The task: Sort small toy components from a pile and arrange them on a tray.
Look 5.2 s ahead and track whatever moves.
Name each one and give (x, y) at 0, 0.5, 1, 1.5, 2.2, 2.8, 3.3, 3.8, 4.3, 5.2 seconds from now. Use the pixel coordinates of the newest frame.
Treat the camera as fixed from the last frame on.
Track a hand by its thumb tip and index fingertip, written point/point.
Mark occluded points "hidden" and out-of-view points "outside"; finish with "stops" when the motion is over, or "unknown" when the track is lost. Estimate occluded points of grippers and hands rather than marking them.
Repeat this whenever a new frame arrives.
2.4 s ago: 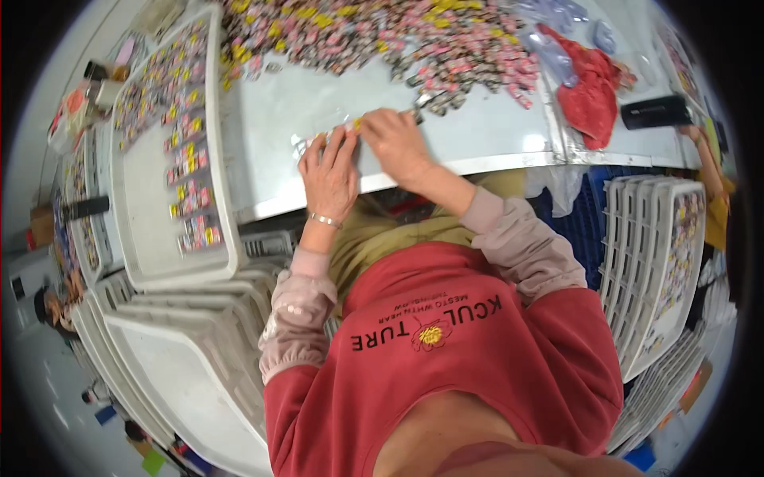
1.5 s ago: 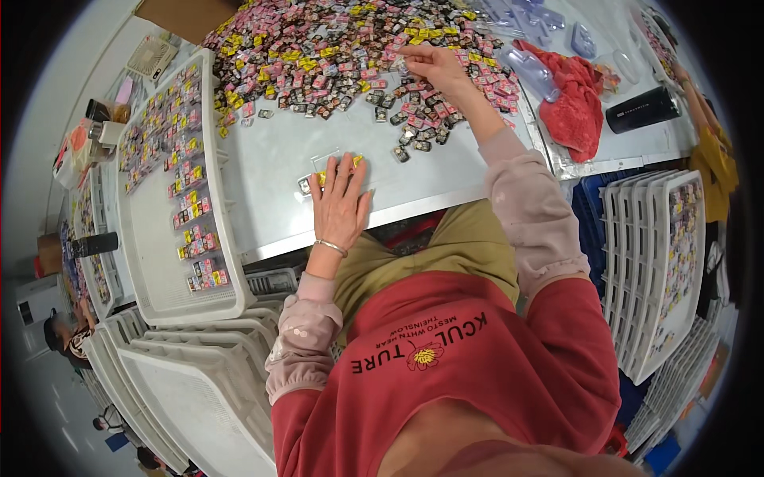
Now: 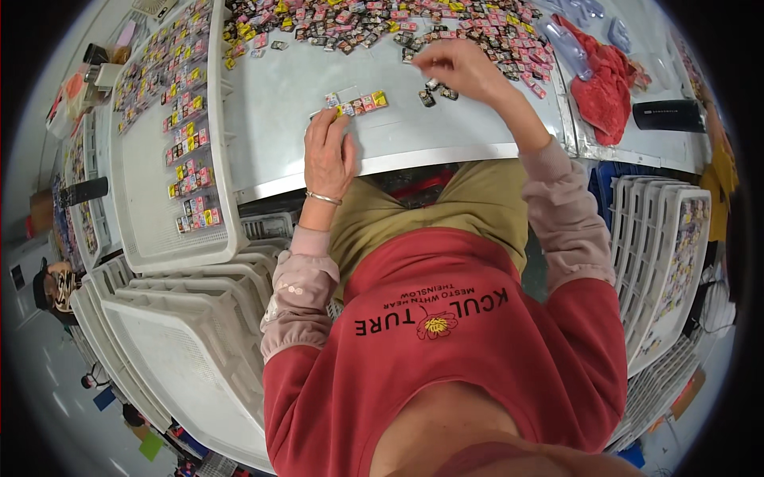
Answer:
small pale toy piece: (414, 62) (380, 82) (330, 96) hidden hidden (321, 109) stops
small black toy piece: hidden hidden hidden hidden (343, 90) (339, 80) (334, 66) (347, 70) (346, 78) (344, 92)
left hand: (346, 137)/(345, 116) (339, 118)/(333, 99) (343, 118)/(338, 101) (344, 120)/(341, 103) (339, 119)/(335, 100) (313, 90)/(312, 78) (314, 74)/(318, 71) (325, 100)/(319, 89) (352, 128)/(348, 107) (307, 128)/(302, 109)
right hand: (424, 72)/(413, 63) (387, 93)/(375, 76) (347, 98)/(337, 86) (349, 105)/(352, 104) (345, 92)/(336, 75) (343, 87)/(327, 66) (342, 61)/(337, 54) (345, 63)/(341, 55) (344, 96)/(343, 95) (430, 4)/outside

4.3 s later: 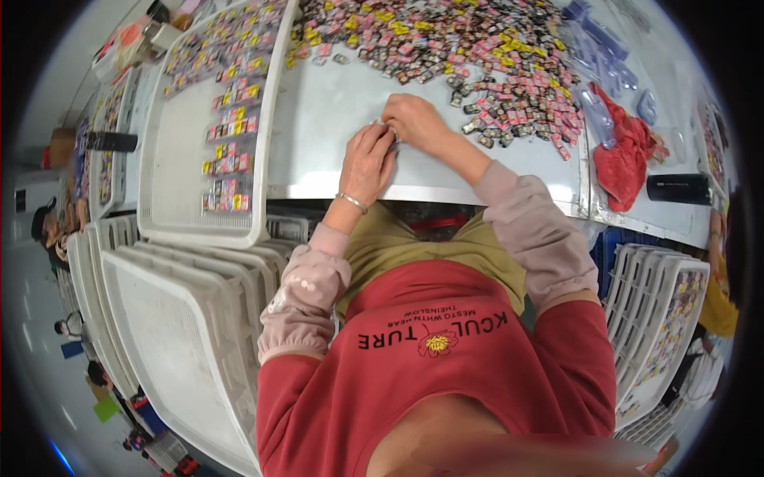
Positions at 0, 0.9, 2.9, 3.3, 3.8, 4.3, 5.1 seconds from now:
clear plastic blister tray: (394, 135) (394, 135) (394, 135) (394, 135) (394, 135) (381, 102) (172, 92)
small pale toy piece: (376, 128) (376, 128) (376, 128) (376, 128) (376, 128) (368, 89) hidden
small black toy piece: (395, 105) (389, 117) (389, 117) (389, 117) (389, 117) (386, 85) hidden
small pink toy piece: hidden hidden (413, 99) (408, 107) (400, 119) (396, 86) hidden
left hand: (392, 152)/(393, 132) (350, 142)/(350, 123) (387, 129)/(385, 113) (407, 157)/(403, 127) (328, 134)/(328, 121) (334, 105)/(340, 97) (161, 99)/(164, 100)
right hand: (390, 121)/(389, 120) (484, 52)/(478, 40) (409, 93)/(401, 84) (404, 111)/(401, 109) (438, 111)/(437, 106) (431, 91)/(430, 94) (386, 109)/(375, 98)

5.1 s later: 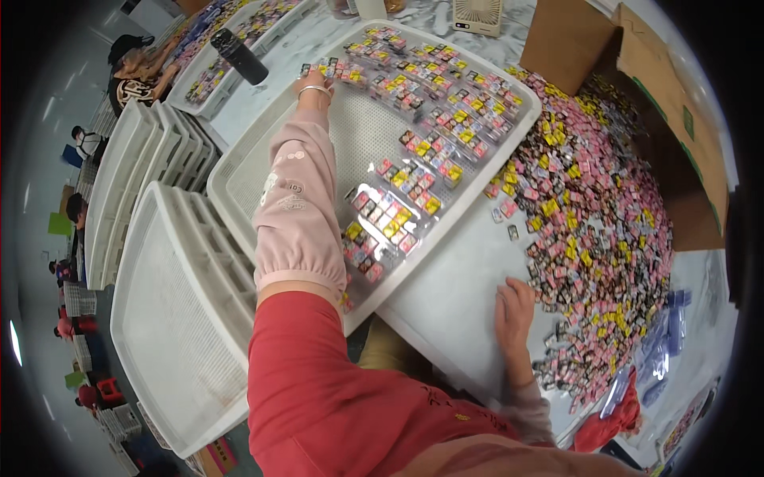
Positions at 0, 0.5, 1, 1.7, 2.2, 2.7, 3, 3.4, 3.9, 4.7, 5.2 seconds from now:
clear plastic blister tray: hidden hidden hidden (621, 385) (624, 397) (514, 364) stops
small black toy piece: hidden hidden hidden hidden hidden hidden (558, 310) (553, 339) (543, 348) (551, 347) (544, 319)
left hand: (316, 67)/(318, 70) (316, 67)/(318, 76) (336, 31)/(334, 38) (514, 301)/(518, 290) (467, 334)/(471, 322) (452, 325)/(462, 317) (473, 333)/(485, 323) (523, 340)/(527, 331) (537, 357)/(543, 342) (542, 354)/(545, 349) (492, 285)/(495, 274)
right hand: (502, 296)/(503, 286) (498, 300)/(499, 292) (500, 298)/(503, 290) (606, 387)/(606, 385) (617, 386)/(619, 383) (536, 342)/(536, 329) (552, 329)/(551, 322) (555, 344)/(559, 330) (552, 350)/(551, 337) (555, 353)/(561, 336) (535, 328)/(548, 309)

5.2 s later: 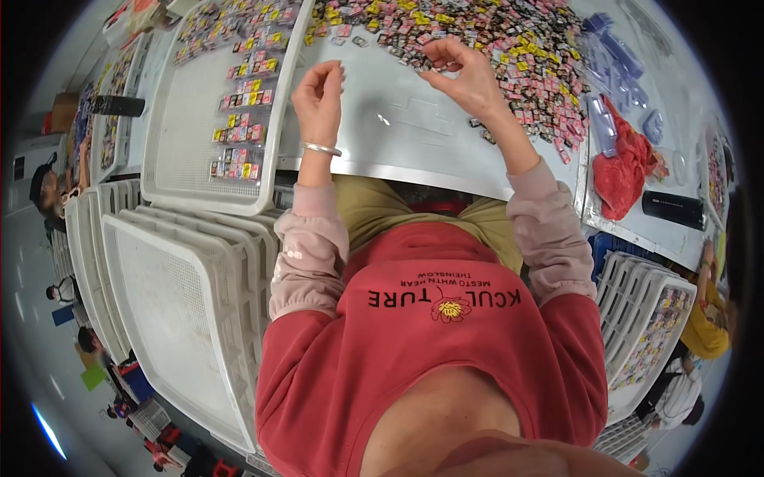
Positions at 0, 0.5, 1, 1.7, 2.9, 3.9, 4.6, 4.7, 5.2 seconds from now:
small black toy piece: (423, 67) (394, 115) (391, 106) (397, 112) (393, 108) (397, 107) (413, 101) (413, 101) (401, 80)
left hand: (348, 73)/(348, 66) (387, 115)/(383, 105) (388, 104)/(383, 98) (392, 105)/(391, 114) (392, 127)/(392, 117) (390, 101)/(387, 91) (406, 105)/(410, 89) (406, 105)/(410, 89) (390, 85)/(392, 72)
right hand: (419, 78)/(419, 58) (400, 116)/(395, 110) (403, 110)/(396, 106) (410, 112)/(402, 106) (400, 113)/(396, 104) (401, 114)/(398, 99) (417, 102)/(411, 97) (417, 103)/(411, 97) (404, 88)/(404, 78)

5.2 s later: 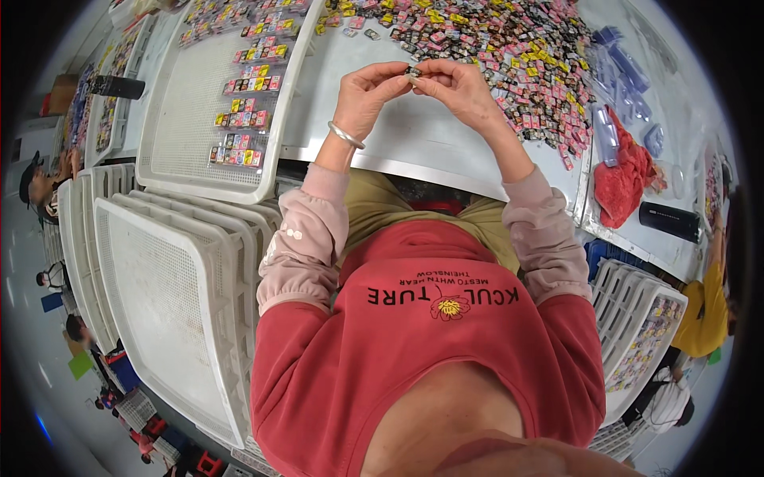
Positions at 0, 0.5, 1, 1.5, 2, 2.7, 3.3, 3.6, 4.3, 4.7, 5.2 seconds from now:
clear plastic blister tray: hidden (424, 96) (425, 96) (426, 96) (423, 101) (430, 104) (424, 105) (424, 105) (412, 107) (414, 104) (417, 101)
small black toy piece: (413, 74) (406, 107) (402, 108) (400, 108) (404, 107) (406, 107) hidden hidden hidden hidden hidden
small yellow toy piece: hidden hidden hidden hidden hidden hidden hidden (478, 63) (420, 97) (401, 110) (396, 106)
left hand: (402, 78)/(405, 66) (396, 106)/(392, 99) (389, 107)/(394, 101) (396, 114)/(398, 101) (391, 117)/(397, 104) (371, 115)/(381, 97) (382, 127)/(398, 110) (384, 128)/(398, 110) stops
right hand: (416, 82)/(416, 72) (413, 111)/(415, 107) (410, 111)/(411, 106) (416, 118)/(411, 108) (445, 117)/(423, 97) (432, 123)/(421, 109) (501, 83)/(500, 71) (475, 64)/(476, 54) (427, 92)/(417, 85) (399, 103)/(395, 100) (493, 89)/(490, 81)

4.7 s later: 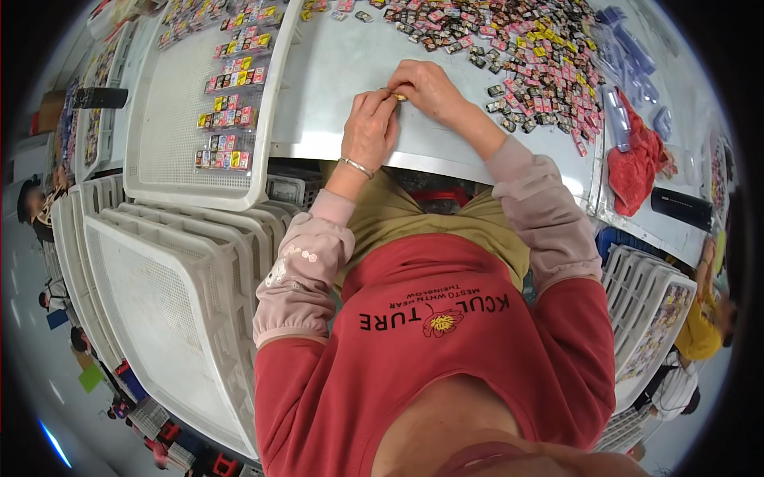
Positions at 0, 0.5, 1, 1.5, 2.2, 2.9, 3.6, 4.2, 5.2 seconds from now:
small pink toy piece: hidden hidden (495, 74) (412, 94) (402, 95) stops
small light blue toy piece: hidden hidden hidden hidden hidden outside (447, 18) hidden (414, 95)
left hand: (391, 114)/(396, 97) (387, 117)/(399, 100) (388, 114)/(400, 97) (390, 121)/(403, 100) (386, 120)/(405, 96) (391, 121)/(406, 101) (387, 121)/(402, 99) (390, 118)/(405, 97) (348, 101)/(344, 86)
right hand: (397, 90)/(392, 87) (499, 70)/(495, 62) (489, 76)/(488, 68) (411, 87)/(410, 84) (505, 86)/(505, 78) outside (455, 20)/(445, 10) (409, 94)/(409, 93) (507, 67)/(499, 53)

